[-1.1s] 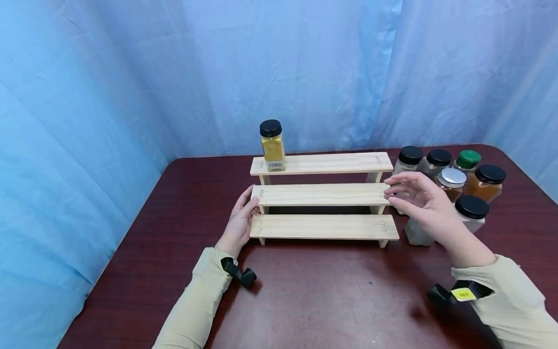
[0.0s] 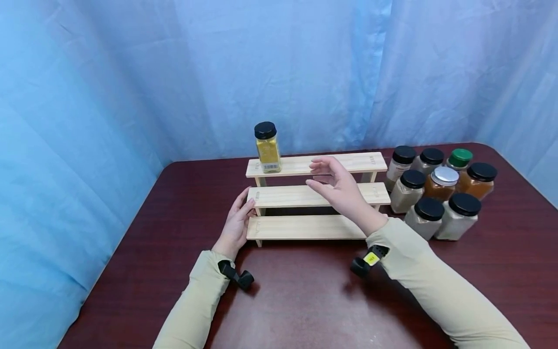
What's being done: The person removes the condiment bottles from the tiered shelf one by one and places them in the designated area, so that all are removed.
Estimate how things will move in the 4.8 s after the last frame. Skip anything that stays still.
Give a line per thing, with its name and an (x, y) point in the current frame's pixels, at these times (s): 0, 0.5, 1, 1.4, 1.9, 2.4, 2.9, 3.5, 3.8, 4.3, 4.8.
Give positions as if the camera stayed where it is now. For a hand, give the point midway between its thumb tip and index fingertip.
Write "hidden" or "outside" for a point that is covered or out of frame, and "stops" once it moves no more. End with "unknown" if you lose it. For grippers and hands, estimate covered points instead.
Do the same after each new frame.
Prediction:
yellow spice jar with black lid: (268, 148) (268, 148) (268, 148) (267, 149) (267, 148) (270, 148) (265, 154) (281, 168) (285, 181) (312, 190) (343, 199)
right hand: (313, 172) (286, 150) (269, 140) (267, 142) (268, 143) (272, 142) (270, 153) (286, 167) (290, 180) (317, 188) (349, 198)

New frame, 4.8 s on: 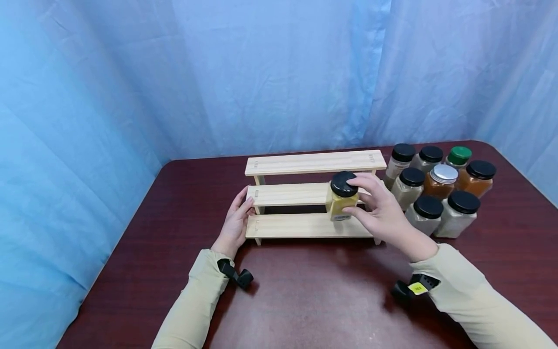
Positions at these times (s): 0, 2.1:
yellow spice jar with black lid: (342, 197) (508, 207)
right hand: (349, 196) (518, 194)

